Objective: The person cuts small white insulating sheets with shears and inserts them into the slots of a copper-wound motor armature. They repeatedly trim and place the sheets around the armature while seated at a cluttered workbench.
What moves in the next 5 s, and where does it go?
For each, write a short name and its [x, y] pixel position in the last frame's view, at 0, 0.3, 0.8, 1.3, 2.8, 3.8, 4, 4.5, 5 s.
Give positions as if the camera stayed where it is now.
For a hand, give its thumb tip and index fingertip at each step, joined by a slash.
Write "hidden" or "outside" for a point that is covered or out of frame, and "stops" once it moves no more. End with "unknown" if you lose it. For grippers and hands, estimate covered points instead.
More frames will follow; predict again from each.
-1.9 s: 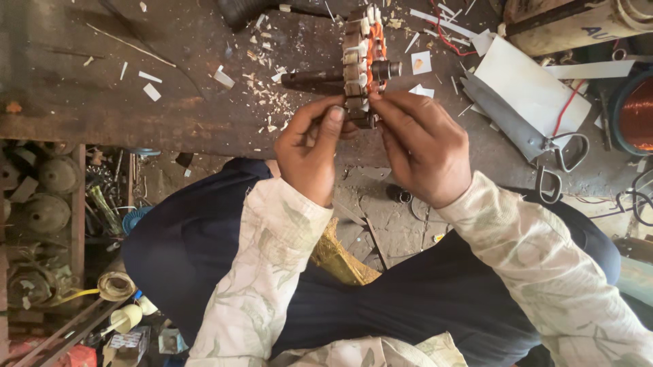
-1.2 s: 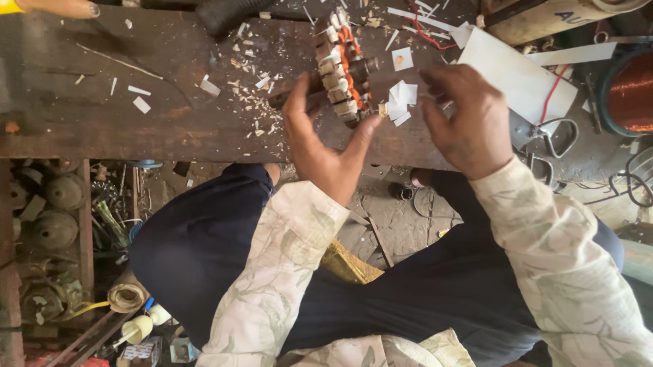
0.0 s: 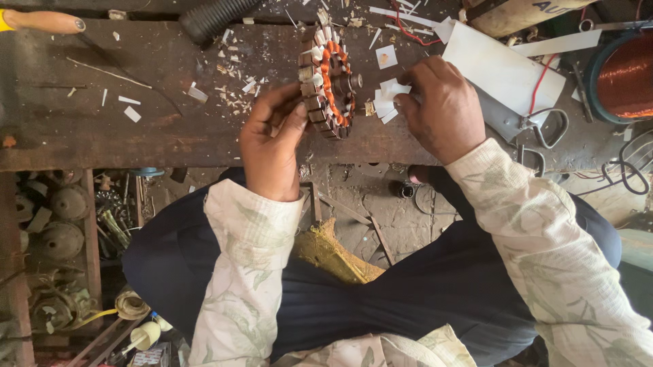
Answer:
copper-wound motor armature: [326, 82] [325, 79] [327, 80] [339, 67] [330, 74] [332, 90] [329, 94] [325, 89] [339, 89]
small white insulating paper piece: [394, 90] [398, 94] [415, 81] [376, 96] [376, 114] [407, 146] [406, 147] [450, 120] [458, 123]
left hand: [302, 111]/[297, 88] [298, 112]/[302, 94] [300, 111]/[305, 95] [333, 109]/[331, 88] [304, 108]/[308, 91] [323, 98]/[304, 94] [321, 104]/[302, 99] [314, 95]/[280, 55] [364, 121]/[347, 96]
right hand: [398, 99]/[409, 84] [404, 99]/[411, 87] [422, 82]/[432, 77] [386, 91]/[389, 86] [385, 117]/[392, 108] [422, 149]/[425, 138] [424, 149]/[427, 137] [467, 122]/[465, 104] [472, 130]/[471, 109]

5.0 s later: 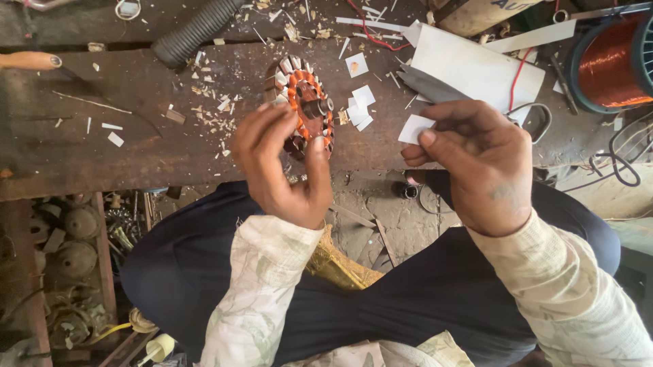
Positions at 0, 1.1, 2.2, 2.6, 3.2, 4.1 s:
small white insulating paper piece: [415, 129] [406, 177] [397, 187] [405, 180] [402, 187] [416, 182]
left hand: [317, 138]/[290, 119] [399, 192]/[394, 167] [390, 184]/[392, 183] [399, 183]/[399, 172] [393, 191]/[394, 190] [405, 191]/[399, 185]
right hand: [430, 135]/[428, 114] [425, 177]/[420, 176] [405, 194]/[405, 185] [415, 184]/[418, 180] [402, 190]/[410, 175] [424, 185]/[428, 177]

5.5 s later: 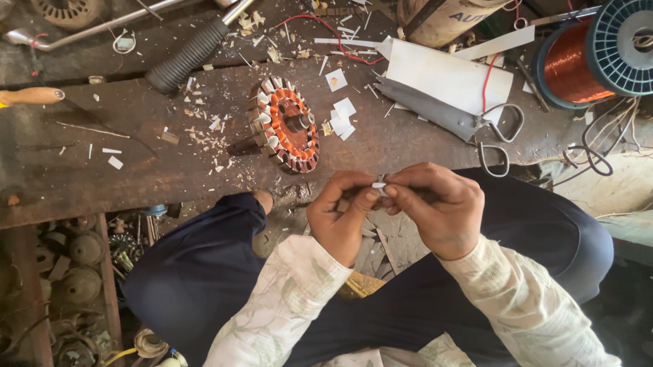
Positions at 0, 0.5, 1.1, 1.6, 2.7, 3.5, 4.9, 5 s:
large metal shears: [455, 121] [455, 121] [455, 121] [455, 121] [484, 158] [475, 160] [468, 157] [472, 155]
small white insulating paper piece: [380, 187] [377, 190] [391, 202] [386, 164] [382, 141] [383, 142] [377, 146] [373, 151]
left hand: [374, 193]/[371, 182] [370, 191]/[372, 189] [384, 206]/[381, 208] [374, 167]/[371, 164] [387, 175]/[385, 151] [386, 178]/[387, 152] [400, 152]/[369, 145] [400, 161]/[366, 142]
right hand: [392, 189]/[392, 184] [384, 194]/[388, 182] [396, 204]/[399, 193] [416, 138]/[426, 109] [427, 152]/[431, 148] [426, 140]/[433, 143] [451, 150]/[445, 153] [451, 147]/[446, 148]

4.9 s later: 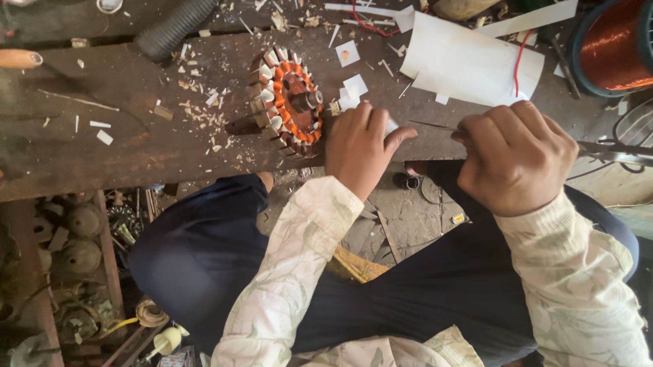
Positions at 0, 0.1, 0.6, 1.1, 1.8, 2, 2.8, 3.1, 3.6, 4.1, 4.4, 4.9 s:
large metal shears: [531, 143] [535, 142] [514, 141] [520, 143] [511, 139] [513, 132] [514, 132] [515, 137] [506, 146] [513, 113] [478, 80] [481, 80]
small white insulating paper piece: [391, 125] [387, 130] [396, 124] [394, 123] [395, 121] [396, 120] [400, 124] [404, 124] [397, 118] [388, 143] [388, 151] [386, 167]
left hand: [416, 132]/[382, 124] [416, 142]/[379, 120] [401, 139]/[389, 119] [405, 166]/[400, 131] [381, 168]/[400, 129] [382, 170]/[401, 129] [390, 168]/[405, 131] [403, 158]/[408, 132] [401, 139]/[407, 116] [388, 166]/[393, 147] [385, 169]/[390, 163] [368, 175]/[362, 162]
right hand: [477, 132]/[471, 135] [477, 129]/[473, 130] [464, 128]/[457, 132] [456, 129]/[460, 129] [460, 130]/[454, 132] [462, 130]/[455, 130] [462, 129]/[455, 128] [462, 131]/[454, 130] [458, 152]/[451, 146] [463, 103]/[468, 103] [428, 86]/[426, 63] [394, 160]/[391, 142]

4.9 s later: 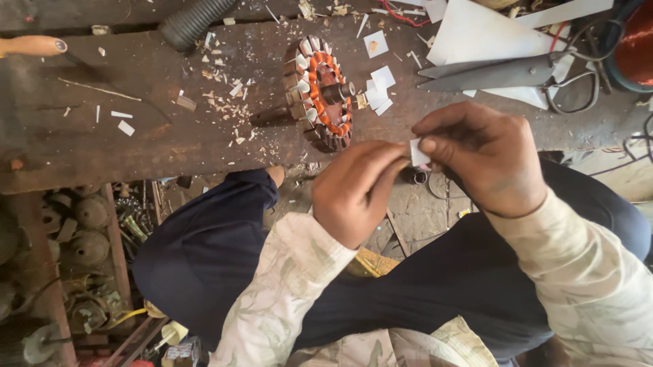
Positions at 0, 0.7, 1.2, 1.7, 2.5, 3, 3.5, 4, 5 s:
copper-wound motor armature: [320, 95] [320, 95] [320, 95] [319, 92] [308, 90] [308, 88] [310, 83] [309, 82] [303, 83]
small white insulating paper piece: [419, 152] [382, 182] [355, 135] [327, 130] hidden hidden hidden hidden hidden
left hand: [403, 159]/[400, 144] [372, 189]/[371, 176] [289, 140]/[282, 128] [322, 147]/[306, 128] [314, 144]/[300, 124] [313, 144]/[300, 124] [316, 144]/[305, 127] [315, 136]/[303, 121] [311, 133]/[300, 122]
right hand: [425, 145]/[421, 128] [389, 184]/[391, 176] [365, 135]/[363, 122] [346, 138]/[329, 126] [334, 142]/[319, 114] [332, 131]/[330, 120] [329, 140]/[330, 124] [333, 139]/[331, 120] [334, 141]/[324, 103]

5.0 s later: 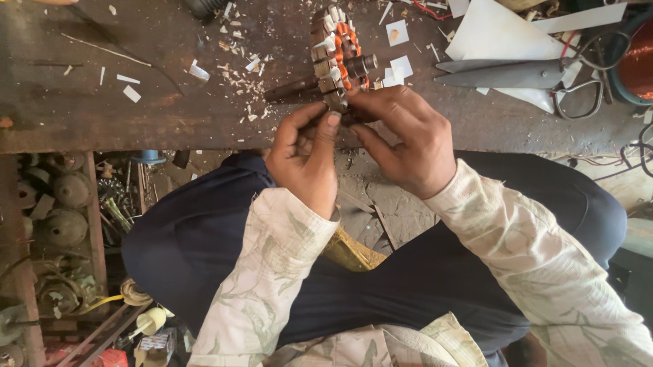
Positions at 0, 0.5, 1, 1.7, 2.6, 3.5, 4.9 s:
copper-wound motor armature: [338, 63] [339, 61] [339, 54] [347, 59] [361, 45] stops
small white insulating paper piece: hidden hidden hidden [400, 69] [449, 82] [455, 144] hidden
left hand: [334, 118]/[323, 106] [328, 117]/[315, 101] [353, 122]/[304, 97] [361, 120]/[304, 88] [369, 152]/[341, 130] [323, 63]/[313, 40] [302, 54]/[296, 51]
right hand: [358, 127]/[357, 87] [403, 359]/[390, 316] [449, 351]/[424, 353] [392, 91]/[410, 51] [470, 83]/[459, 75] [460, 149]/[460, 123] [418, 191]/[411, 172]

